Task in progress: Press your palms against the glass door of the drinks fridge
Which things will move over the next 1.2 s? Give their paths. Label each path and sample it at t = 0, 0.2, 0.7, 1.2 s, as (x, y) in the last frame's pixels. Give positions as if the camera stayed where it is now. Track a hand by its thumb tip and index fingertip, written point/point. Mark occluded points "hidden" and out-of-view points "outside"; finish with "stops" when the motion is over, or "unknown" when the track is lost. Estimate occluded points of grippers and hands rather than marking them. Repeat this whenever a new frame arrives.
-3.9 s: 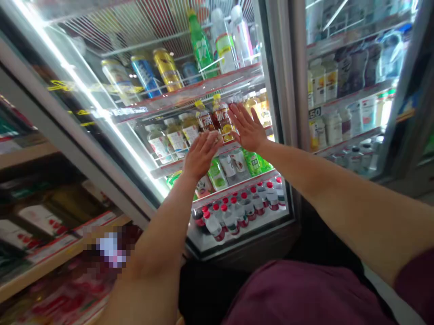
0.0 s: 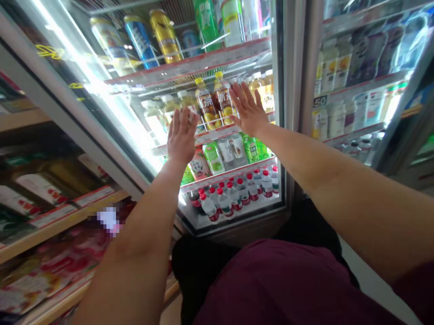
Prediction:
small white tissue: (189, 119) (191, 131) (187, 139) (184, 141)
left hand: (191, 139)/(200, 118) (190, 144)/(200, 125) (187, 148)/(197, 132) (182, 151)/(193, 137)

